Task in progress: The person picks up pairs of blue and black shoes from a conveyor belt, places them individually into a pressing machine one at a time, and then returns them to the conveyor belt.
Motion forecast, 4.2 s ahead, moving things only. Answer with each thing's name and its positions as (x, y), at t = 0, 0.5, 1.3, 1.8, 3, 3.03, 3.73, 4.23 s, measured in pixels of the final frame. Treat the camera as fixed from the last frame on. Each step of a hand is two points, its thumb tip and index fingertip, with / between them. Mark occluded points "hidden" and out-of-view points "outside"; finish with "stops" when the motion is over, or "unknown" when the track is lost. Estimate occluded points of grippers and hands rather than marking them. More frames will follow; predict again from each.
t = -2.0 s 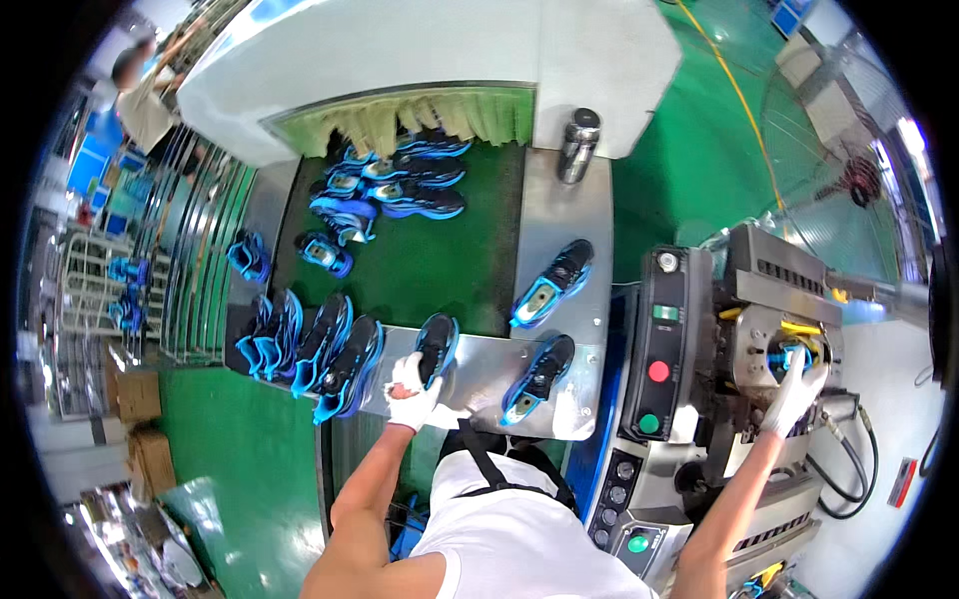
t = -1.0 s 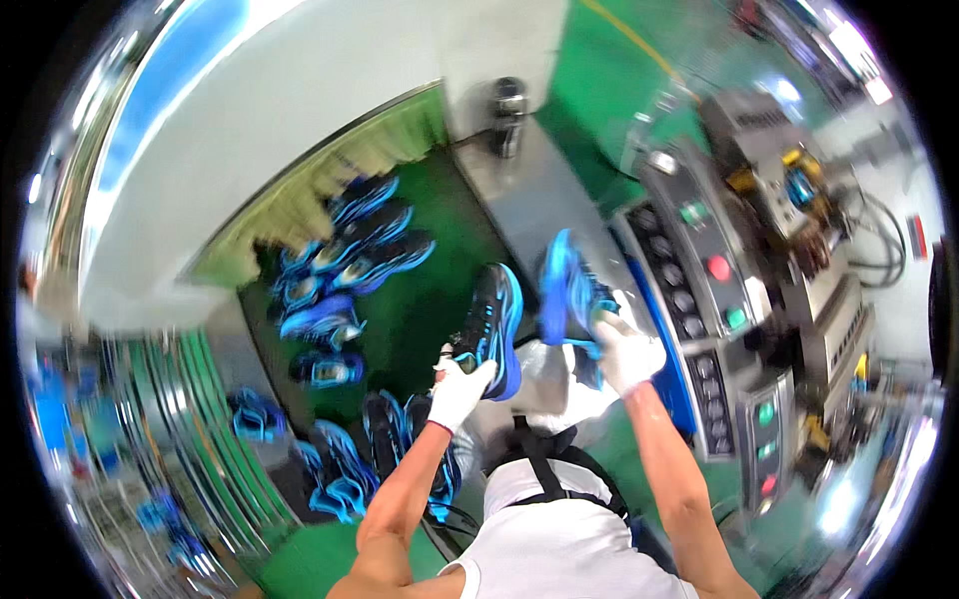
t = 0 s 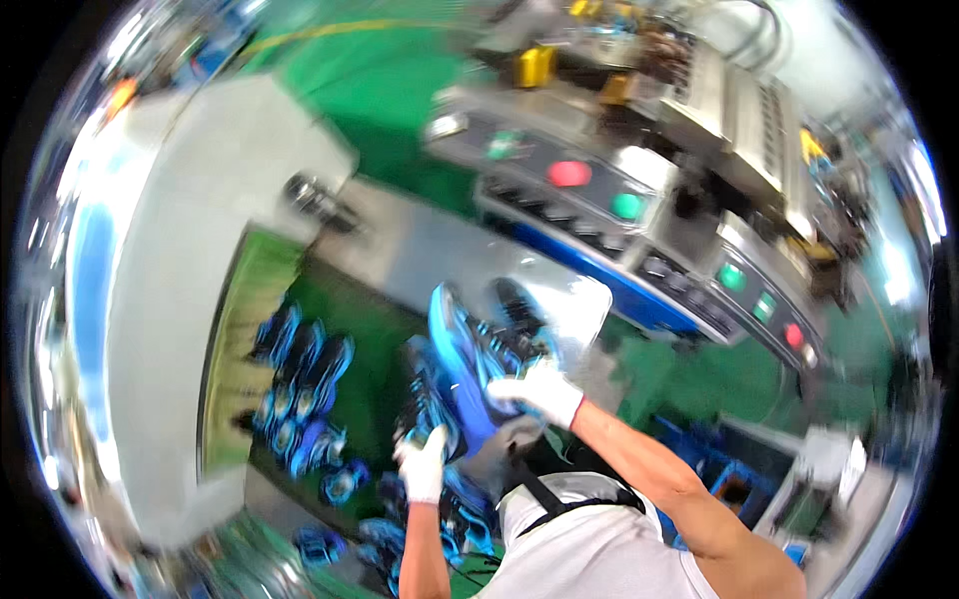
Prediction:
blue and black shoe: (429, 401) (742, 446) hidden hidden hidden hidden hidden hidden
blue and black shoe: (477, 359) (777, 501) hidden hidden hidden hidden hidden hidden
pair of blue and black shoes: (435, 515) (435, 515) (435, 515) (436, 518) outside outside outside outside
blue and black shoe: (345, 481) (345, 481) (345, 481) (345, 481) (345, 481) (345, 481) (347, 501) (430, 385)
left hand: (440, 432)/(411, 433) (709, 477)/(713, 430) (711, 435)/(708, 417) (479, 553)/(463, 544) outside outside (347, 502)/(325, 501) (474, 411)/(467, 404)
right hand: (493, 397)/(516, 404) (739, 522)/(727, 513) (793, 437)/(796, 422) (651, 379)/(650, 350) (547, 319)/(537, 294) (558, 316)/(551, 292) (560, 375)/(551, 350) (491, 446)/(483, 394)

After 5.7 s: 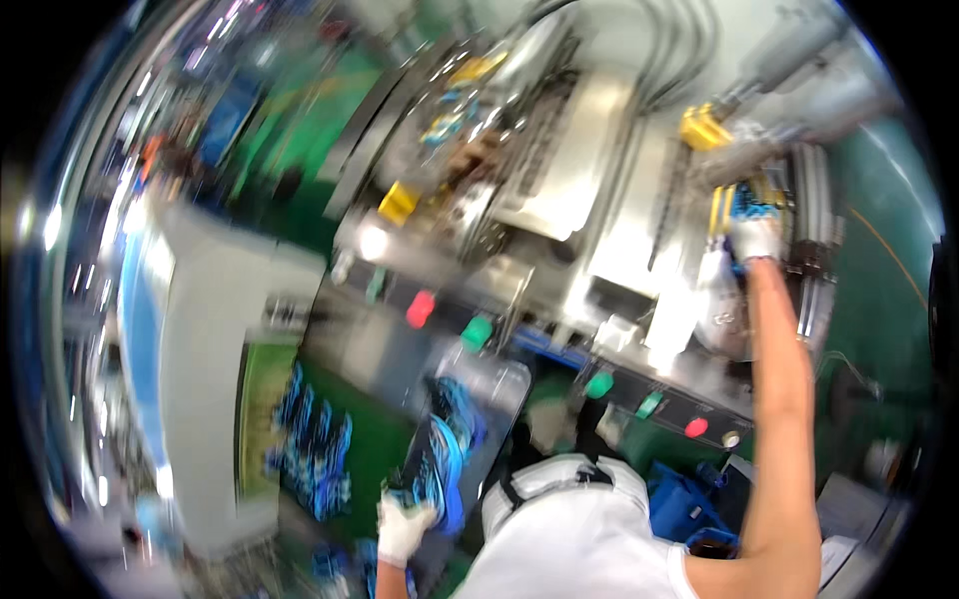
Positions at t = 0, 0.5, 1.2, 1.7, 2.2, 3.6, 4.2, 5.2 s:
blue and black shoe: hidden hidden (455, 133) (455, 133) (493, 117) (402, 429) (398, 442) outside
blue and black shoe: (432, 472) (440, 404) (444, 418) (444, 418) (444, 418) (444, 418) (444, 418) outside
blue and black shoe: (754, 207) (744, 238) (767, 224) (784, 214) stops
blue and black shoe: (329, 432) (329, 432) (356, 428) (441, 423) (625, 369) (521, 120) (479, 102) (479, 102)
left hand: (433, 511)/(398, 490) (476, 423)/(468, 426) (365, 439)/(352, 432) (407, 393)/(407, 341) (500, 139)/(472, 116) (436, 436)/(416, 442) (418, 453)/(409, 454) (626, 592)/(653, 558)
right hand: (734, 215)/(745, 228) (688, 277)/(725, 240) (555, 434)/(562, 391) (490, 434)/(477, 395) (638, 401)/(632, 353) (498, 107)/(505, 106) (461, 397)/(444, 358) outside

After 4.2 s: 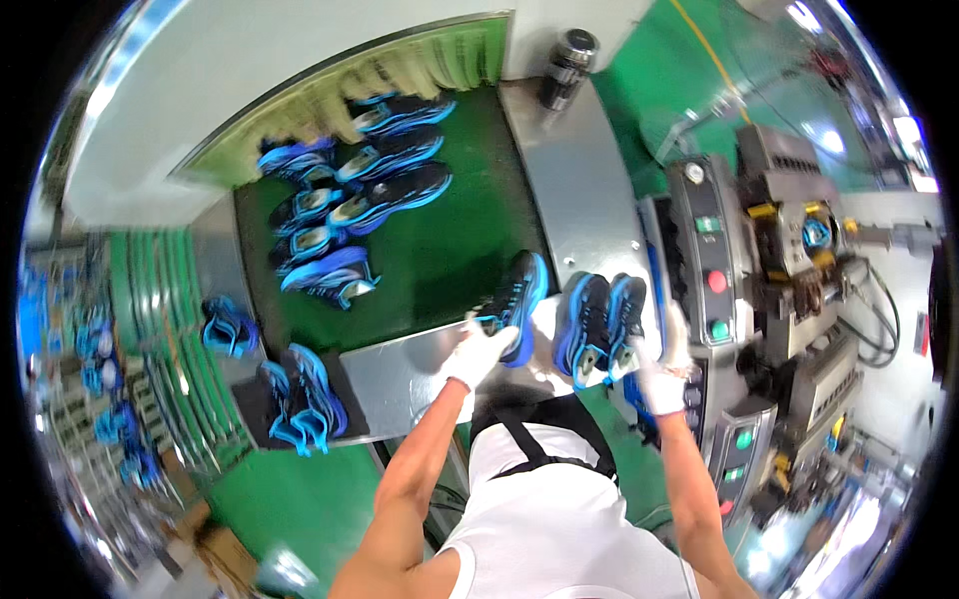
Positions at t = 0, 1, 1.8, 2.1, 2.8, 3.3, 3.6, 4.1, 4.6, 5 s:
blue and black shoe: (517, 305) (622, 598) hidden hidden hidden hidden outside outside outside hidden
blue and black shoe: (584, 326) outside hidden hidden hidden hidden outside outside hidden hidden
blue and black shoe: (331, 277) (331, 277) (331, 277) (331, 277) (384, 282) (553, 377) (710, 490) (704, 526) (735, 525) (720, 536)
left hand: (518, 332)/(478, 311) (599, 578)/(628, 561) (612, 539)/(619, 525) (406, 279)/(390, 268) (365, 311)/(347, 285) (502, 382)/(516, 348) (750, 400)/(739, 404) (771, 475)/(781, 464) (811, 463)/(825, 443) (805, 450)/(817, 425)
right hand: (640, 343)/(673, 309) outside outside (599, 488)/(613, 478) (613, 448)/(636, 435) (596, 411)/(604, 390) (685, 530)/(718, 494) (680, 547)/(673, 542) (715, 538)/(707, 531) (699, 540)/(694, 532)

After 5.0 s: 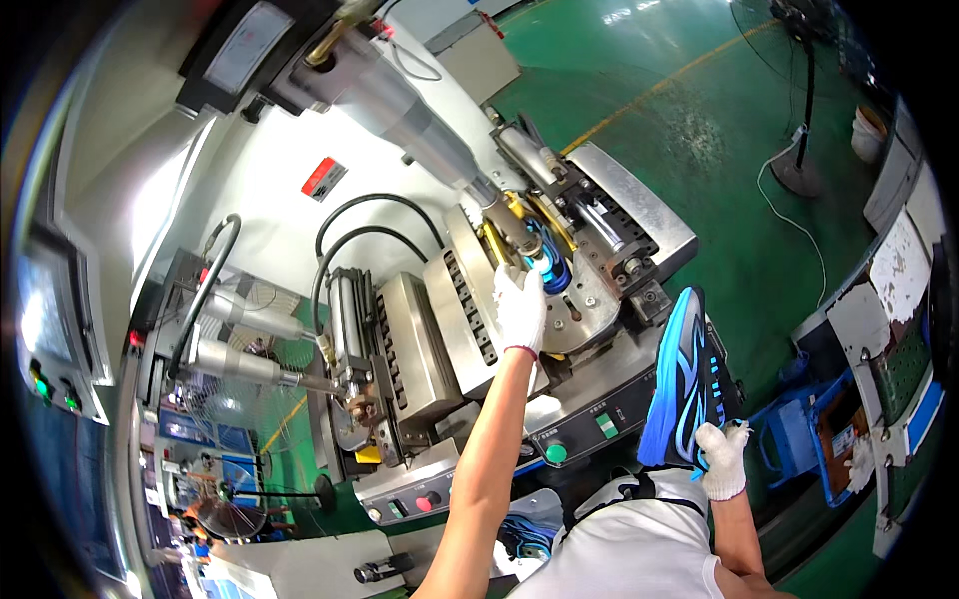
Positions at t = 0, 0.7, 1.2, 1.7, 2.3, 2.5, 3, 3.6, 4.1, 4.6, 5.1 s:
blue and black shoe: (545, 262) (543, 264) (521, 529) (520, 572) (518, 563) stops
blue and black shoe: (353, 387) (353, 387) (353, 387) (353, 387) (353, 387) (353, 387) (353, 387) (353, 387) (378, 377) (378, 507) (447, 590)
blue and black shoe: (688, 382) (687, 375) (539, 245) (519, 269) (518, 255) (517, 251) (516, 238) (516, 238) (516, 238) (516, 238) hidden
blue and black shoe: outside outside outside outside outside outside (482, 588) (472, 395) (534, 434) (515, 399) (380, 458)
left hand: (534, 274)/(504, 267) (524, 273)/(529, 274) (519, 571)/(504, 552) (551, 564)/(539, 575) outside outside outside/(462, 591) (397, 476)/(384, 462) (390, 378)/(368, 376) (420, 521)/(396, 519) (487, 597)/(469, 598)
right hand: (694, 428)/(701, 408) (703, 426)/(714, 396) (547, 261)/(563, 241) (532, 270)/(533, 233) (612, 441)/(585, 405) (625, 488)/(605, 454) (511, 572)/(507, 572) (523, 396)/(518, 403) (563, 455)/(583, 460) (568, 410)/(569, 416) (402, 461)/(401, 450)

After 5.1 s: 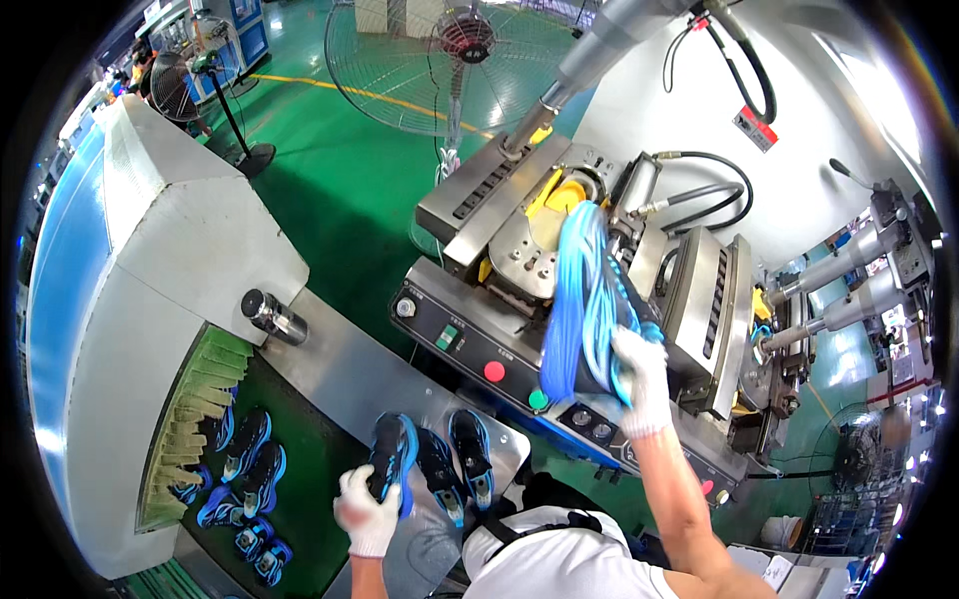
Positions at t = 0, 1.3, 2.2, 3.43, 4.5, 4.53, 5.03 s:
blue and black shoe: (439, 475) (439, 475) (439, 475) (629, 587) hidden hidden hidden
blue and black shoe: (393, 461) (385, 524) (378, 518) (627, 563) hidden hidden hidden
blue and black shoe: (596, 307) (567, 228) (577, 202) stops
blue and black shoe: (273, 562) (273, 562) (273, 562) (273, 562) (273, 562) (273, 562) (295, 565)
left hand: (397, 492)/(372, 474) (395, 551)/(369, 542) (398, 538)/(369, 531) (587, 584)/(582, 545) (540, 542)/(531, 531) (485, 538)/(474, 528) (280, 562)/(269, 564)
right hand: (617, 341)/(621, 330) (567, 181)/(581, 190) (518, 390)/(537, 344) outside/(641, 591) (661, 563)/(662, 549) (646, 557)/(649, 541) (560, 549)/(572, 532)

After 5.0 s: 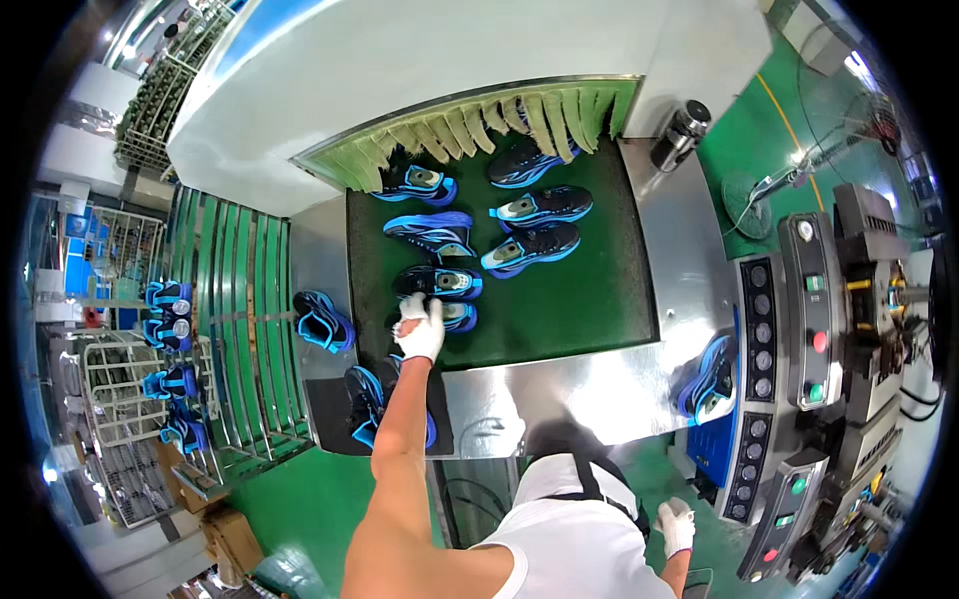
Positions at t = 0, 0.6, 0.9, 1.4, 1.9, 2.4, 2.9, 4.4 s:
blue and black shoe: hidden hidden (862, 530) (842, 471) (811, 480) (675, 339) (685, 366) (685, 366)
blue and black shoe: (442, 317) (726, 383) (785, 536) (734, 590) (841, 479) (837, 478) (848, 493) (848, 493)
blue and black shoe: (532, 249) (532, 249) (532, 249) (532, 249) (532, 249) (532, 249) (532, 249) (777, 455)
left hand: (435, 302)/(415, 294) (724, 444)/(738, 431) (840, 498)/(857, 490) (832, 473)/(842, 453) (790, 462)/(802, 434) (658, 372)/(645, 347) (613, 300)/(597, 263) (791, 387)/(794, 360)
right hand: (665, 503)/(675, 499) (696, 440)/(723, 413) (763, 556)/(766, 543) outside (845, 481)/(840, 485) (838, 471)/(842, 478) (754, 475)/(789, 466) (839, 523)/(844, 468)

